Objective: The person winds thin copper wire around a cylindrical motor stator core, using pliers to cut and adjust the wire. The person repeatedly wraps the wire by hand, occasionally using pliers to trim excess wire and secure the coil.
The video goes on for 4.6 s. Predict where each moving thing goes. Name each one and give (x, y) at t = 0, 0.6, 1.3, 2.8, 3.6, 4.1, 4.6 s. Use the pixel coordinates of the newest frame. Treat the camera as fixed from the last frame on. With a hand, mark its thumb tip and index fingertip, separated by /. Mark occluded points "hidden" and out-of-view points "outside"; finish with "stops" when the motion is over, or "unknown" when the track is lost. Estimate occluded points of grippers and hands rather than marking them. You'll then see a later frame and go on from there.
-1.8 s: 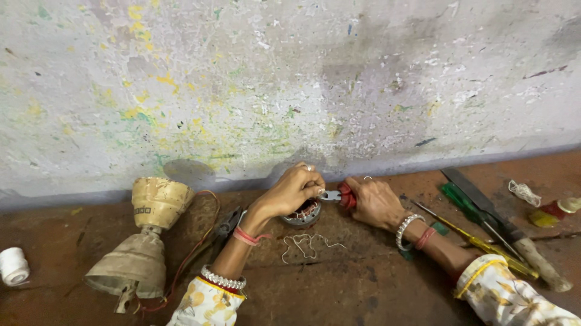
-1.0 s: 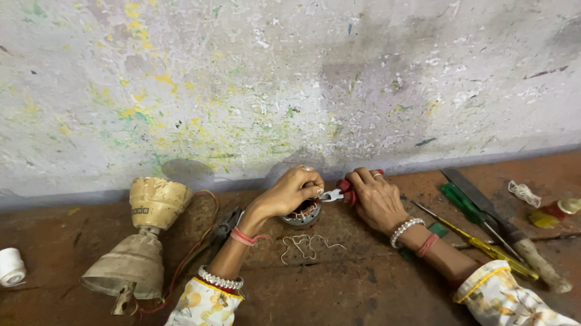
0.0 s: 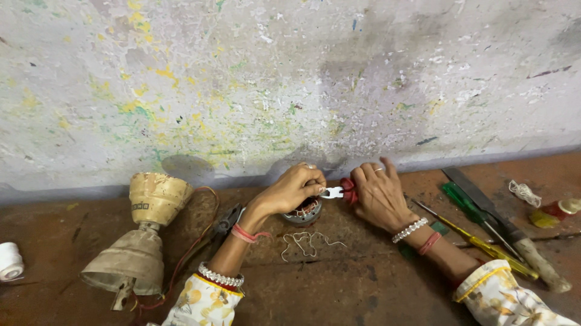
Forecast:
right hand: (356, 191)/(356, 176) (354, 197)/(352, 184) (355, 190)/(355, 179) (353, 185)/(356, 177) (357, 183)/(358, 176) (359, 179)/(358, 173) (352, 185)/(355, 177)

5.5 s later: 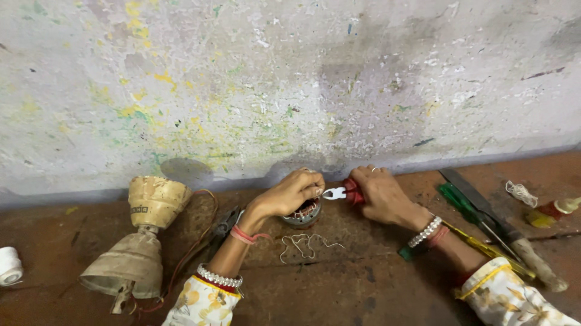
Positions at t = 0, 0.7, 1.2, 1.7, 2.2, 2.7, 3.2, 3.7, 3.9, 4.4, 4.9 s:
red-handled cutting pliers: (346, 193) (356, 208) (364, 192) stops
white binding thread: hidden hidden hidden (315, 196) (317, 197) (317, 197) (320, 196) (322, 200) (322, 200) (327, 202) (343, 190)
left hand: (322, 192)/(317, 191) (307, 197)/(306, 189) (302, 194)/(298, 190) (296, 201)/(306, 198) (306, 200)/(306, 194) (307, 200)/(306, 194) (306, 199)/(306, 193) (309, 202)/(308, 187) (317, 210)/(309, 187) (314, 210)/(312, 189) (319, 208)/(315, 197)
right hand: (364, 201)/(352, 183) (372, 219)/(359, 185) (318, 205)/(317, 192) (321, 199)/(323, 197) (327, 202)/(327, 190) (325, 205)/(327, 192) (330, 198)/(329, 193) (334, 198)/(336, 203) (329, 200)/(330, 196) (333, 196)/(336, 213) (367, 164)/(373, 188)

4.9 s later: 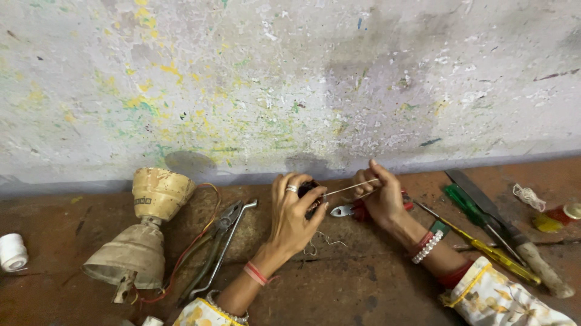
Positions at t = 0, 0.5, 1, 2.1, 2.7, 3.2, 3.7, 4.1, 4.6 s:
red-handled cutting pliers: (360, 209) (360, 209) (360, 209) (360, 209) (368, 181) (374, 177) (368, 179) (364, 181) (360, 183)
white binding thread: (350, 187) (341, 187) (340, 202) (340, 202) (319, 191) (317, 189) (320, 194) (325, 192) (325, 191)
left hand: (325, 206)/(321, 194) (320, 179)/(317, 179) (324, 201)/(319, 191) (328, 196)/(323, 192) (315, 187)/(314, 185) (301, 185)/(310, 175) (316, 197)/(318, 187) (321, 190)/(318, 189) (321, 191)/(318, 189)
right hand: (375, 161)/(381, 186) (394, 158)/(373, 151) (359, 186)/(353, 176) (385, 205)/(372, 182) (392, 177)/(371, 160) (382, 185)/(373, 157) (381, 188)/(372, 157) (374, 193)/(368, 160) (373, 193)/(365, 163)

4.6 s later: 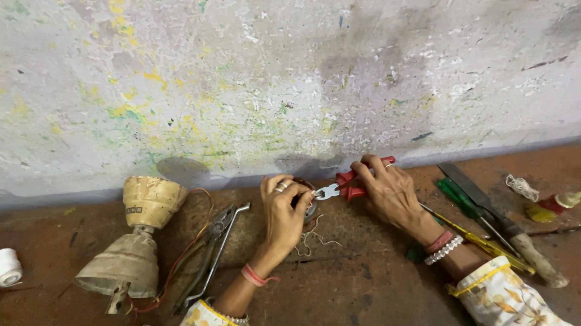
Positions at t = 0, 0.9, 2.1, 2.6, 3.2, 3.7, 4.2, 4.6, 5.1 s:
red-handled cutting pliers: (347, 186) (342, 188) (351, 185) (354, 204) (352, 205) (366, 188) stops
white binding thread: (315, 194) (312, 193) (301, 193) hidden hidden hidden hidden (309, 206) (311, 208)
left hand: (312, 194)/(309, 192) (311, 193)/(307, 192) (288, 182)/(292, 193) (302, 209)/(304, 216) (304, 211)/(304, 200) (291, 206)/(291, 196) (300, 206)/(297, 200) (308, 211)/(304, 204) (306, 210)/(305, 198)
right hand: (365, 194)/(355, 164) (363, 179)/(355, 166) (374, 193)/(360, 172) (376, 203)/(360, 181) (374, 209)/(349, 182) (312, 260)/(315, 241) (334, 239)/(334, 226) (322, 218)/(318, 202) (320, 211)/(320, 200)

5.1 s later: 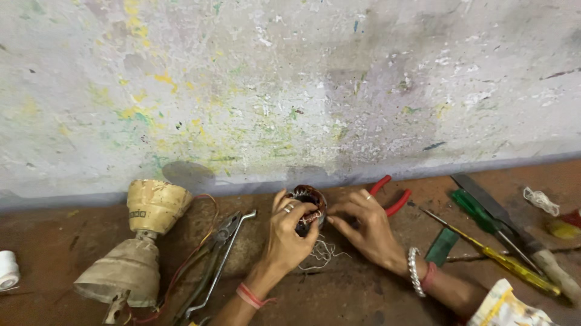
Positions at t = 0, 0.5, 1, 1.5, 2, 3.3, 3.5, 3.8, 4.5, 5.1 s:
white binding thread: (322, 217) (321, 217) (324, 215) (325, 218) (337, 207) hidden hidden (323, 219) (320, 215) (322, 213)
left hand: (317, 219)/(316, 207) (316, 218)/(317, 209) (314, 218)/(317, 205) (313, 220)/(316, 205) (319, 219)/(318, 208) (317, 223)/(315, 219) (316, 222)/(314, 211) (316, 223)/(315, 207) (314, 222)/(310, 195) (313, 222)/(310, 196)
right hand: (331, 220)/(331, 209) (328, 218)/(332, 211) (333, 220)/(340, 207) (333, 228)/(346, 213) (354, 196)/(356, 197) (332, 224)/(330, 215) (335, 225)/(334, 215) (334, 217)/(330, 207) (330, 210)/(324, 199) (333, 208)/(326, 198)

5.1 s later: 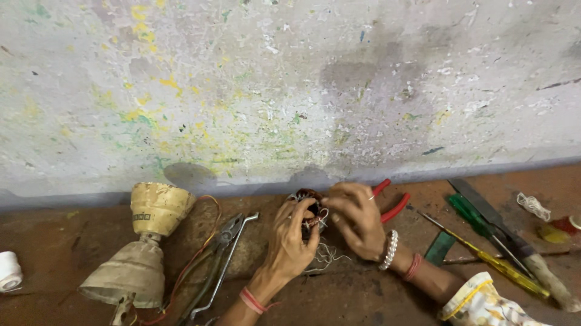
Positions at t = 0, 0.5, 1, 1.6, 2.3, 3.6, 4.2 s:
white binding thread: (323, 215) (328, 213) (330, 214) (301, 207) hidden (339, 237) (321, 245)
left hand: (313, 224)/(311, 198) (313, 226)/(312, 201) (324, 225)/(320, 202) (293, 209)/(286, 196) (310, 228)/(311, 210) (325, 233)/(319, 229) (325, 253)/(312, 217)
right hand: (333, 210)/(327, 200) (340, 215)/(333, 198) (347, 211)/(341, 208) (324, 223)/(328, 217) (329, 224)/(333, 215) (352, 243)/(351, 231) (340, 209)/(332, 192)

